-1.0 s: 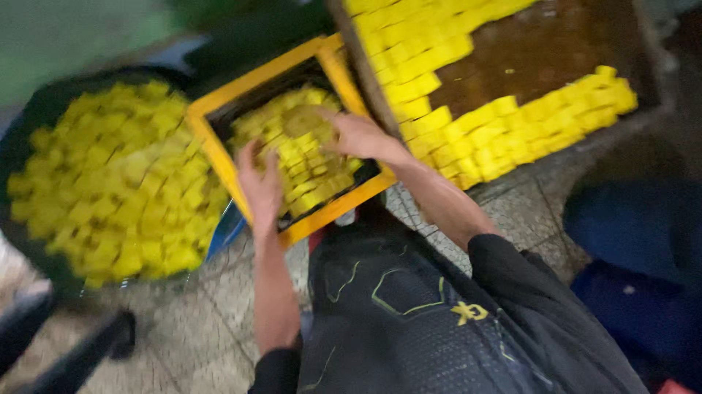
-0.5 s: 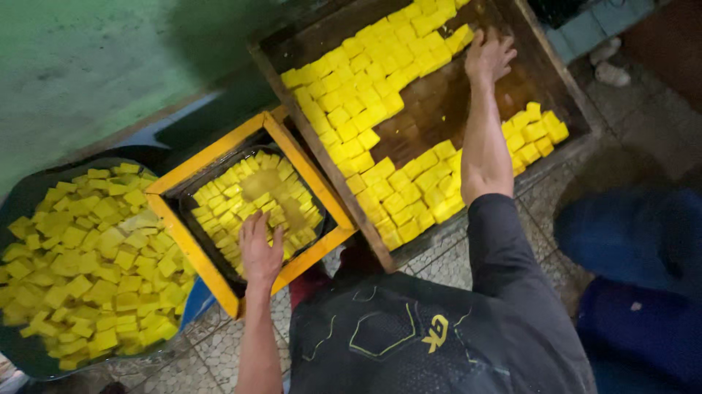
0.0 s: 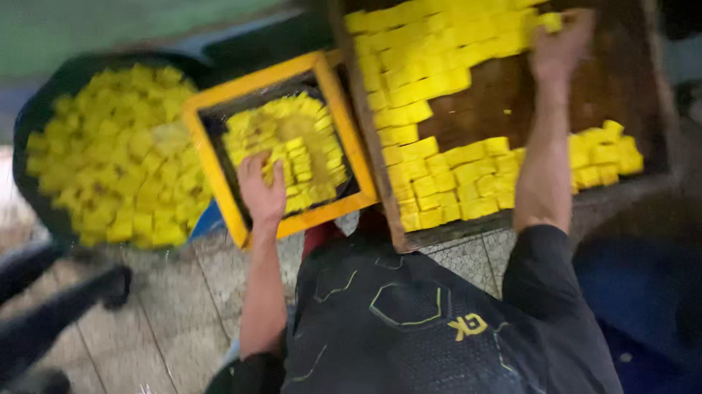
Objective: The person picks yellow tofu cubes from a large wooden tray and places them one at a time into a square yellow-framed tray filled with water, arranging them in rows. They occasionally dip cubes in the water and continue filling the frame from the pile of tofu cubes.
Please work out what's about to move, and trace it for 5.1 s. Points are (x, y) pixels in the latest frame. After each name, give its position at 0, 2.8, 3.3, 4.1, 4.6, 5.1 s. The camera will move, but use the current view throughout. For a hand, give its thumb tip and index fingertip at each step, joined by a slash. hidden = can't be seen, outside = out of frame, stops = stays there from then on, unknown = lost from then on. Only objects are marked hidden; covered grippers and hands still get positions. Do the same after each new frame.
small stack of yellow tofu cubes: hidden hidden hidden (402, 108) (377, 130) (359, 112)
handful of yellow tofu cubes: hidden hidden (519, 43) (519, 43) (493, 40) (431, 72)
left hand: (280, 165)/(270, 154) (294, 171)/(299, 165) (373, 127)/(380, 115) (396, 83)/(407, 85) (359, 111)/(388, 114) (337, 103)/(353, 97)

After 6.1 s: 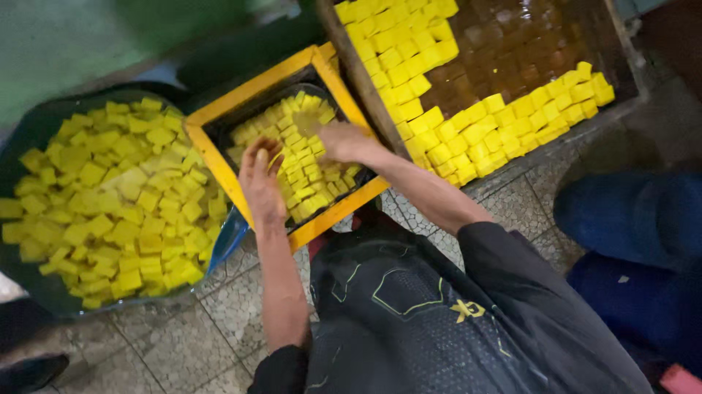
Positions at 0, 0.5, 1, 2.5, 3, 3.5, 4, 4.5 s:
stack of yellow tofu cubes: hidden hidden hidden hidden hidden (427, 126) (449, 134) (425, 122)
left hand: (261, 156)/(260, 142) (269, 163)/(263, 151) (277, 161)/(273, 151) (323, 131)/(299, 104) (363, 126)/(345, 100) (454, 122)/(450, 107) (452, 114)/(463, 116) (409, 104)/(438, 103)
right hand: (326, 153)/(315, 124) outside outside (566, 41)/(569, 33) (566, 73)/(576, 65) (541, 96)/(554, 84) (519, 102)/(534, 87) (501, 121)/(515, 108)

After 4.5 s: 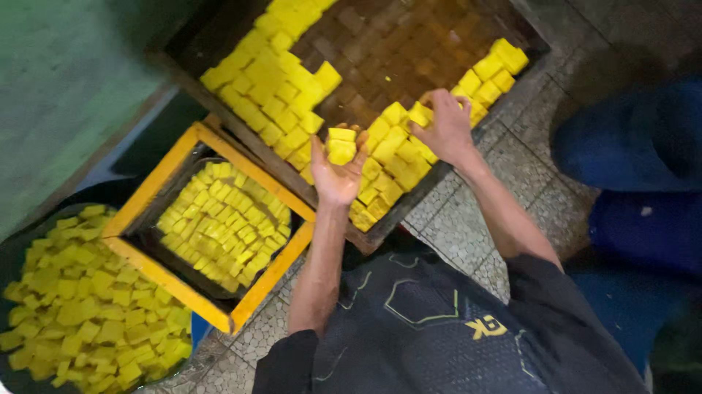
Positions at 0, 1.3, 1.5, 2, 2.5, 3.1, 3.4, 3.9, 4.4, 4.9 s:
stack of yellow tofu cubes: (341, 146) (248, 176) (255, 188) (256, 188) (256, 180) (244, 203) (243, 219) (218, 227) hidden hidden
left hand: (312, 139)/(340, 128) (220, 183)/(219, 156) (216, 184)/(217, 161) (226, 188)/(227, 164) (225, 184)/(234, 165) (208, 213)/(228, 184) (208, 234)/(218, 206) (140, 355)/(153, 320) (169, 307)/(172, 287) (463, 219)/(468, 217)
right hand: (415, 121)/(426, 103) (279, 186)/(276, 157) (258, 224)/(250, 190) (251, 222)/(237, 193) (260, 207)/(248, 177) (251, 237)/(225, 205) (217, 237)/(208, 209) (227, 276)/(200, 243) (220, 278)/(198, 248) (506, 248)/(514, 239)

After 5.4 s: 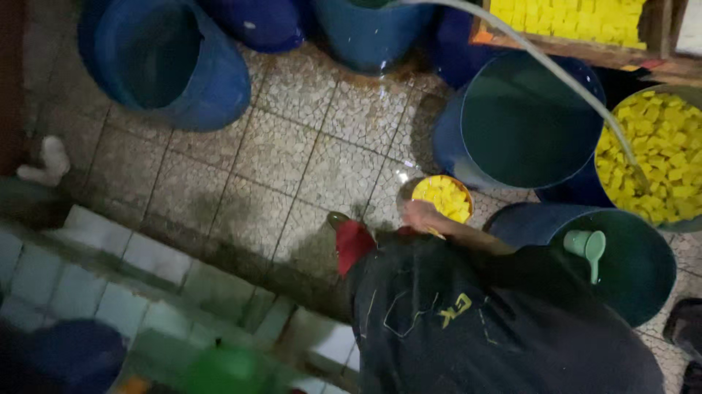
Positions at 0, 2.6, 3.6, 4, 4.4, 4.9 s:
pink plastic water dipper: hidden (267, 103) outside outside outside (214, 319)
left hand: (374, 317)/(368, 312) (371, 258)/(380, 261) outside outside outside outside
right hand: (396, 221)/(399, 215) (276, 132)/(279, 127) outside outside outside (264, 367)/(266, 361)

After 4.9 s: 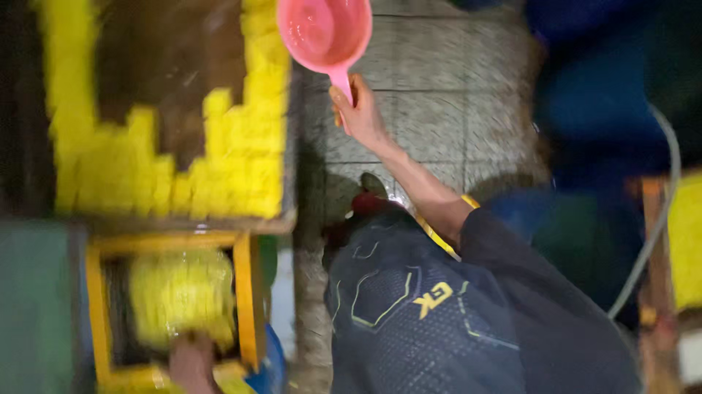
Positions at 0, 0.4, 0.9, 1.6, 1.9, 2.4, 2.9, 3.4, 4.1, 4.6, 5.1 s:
pink plastic water dipper: (325, 30) (496, 141) (545, 106) (629, 48) (680, 12) (680, 12) (680, 12) (680, 12) hidden hidden hidden
stack of yellow tofu cubes: hidden hidden hidden hidden (184, 144) (195, 195) (224, 199) (213, 184) (166, 231) outside (123, 372)
left hand: (196, 322)/(188, 328) (207, 262)/(198, 266) (206, 298)/(195, 297) (211, 313)/(187, 315) (196, 319)/(179, 320) (210, 177)/(198, 175) (224, 194)/(239, 176) (217, 189)/(223, 169) (172, 228)/(173, 202) (97, 358)/(72, 321) (146, 336)/(139, 309)
right hand: (334, 93)/(338, 95) (499, 123)/(500, 122) unknown

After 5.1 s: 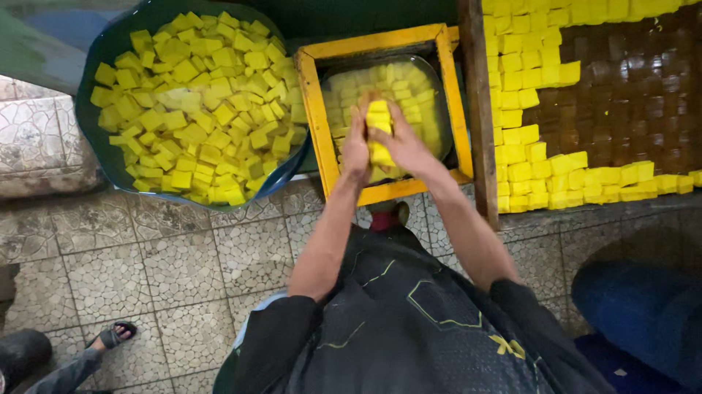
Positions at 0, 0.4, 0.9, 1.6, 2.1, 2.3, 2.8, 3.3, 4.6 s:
stack of yellow tofu cubes: (378, 129) (337, 101) (331, 101) (339, 107) stops
stack of yellow tofu cubes: hidden hidden hidden (565, 171) (520, 148) (513, 163) (505, 162) (510, 155) (383, 160)
left hand: (352, 113)/(370, 98) (266, 158)/(289, 133) (279, 164)/(291, 149) (475, 163)/(481, 147) (509, 154)/(521, 141) (512, 147)/(513, 134) (504, 141)/(520, 144) (493, 128)/(520, 136) (376, 161)/(374, 148)
right hand: (370, 126)/(375, 94) (332, 116)/(336, 77) (326, 124)/(319, 82) (558, 176)/(572, 168) (532, 178)/(550, 168) (512, 184)/(537, 170) (636, 171)/(649, 164) (600, 184)/(626, 173) (375, 164)/(392, 160)

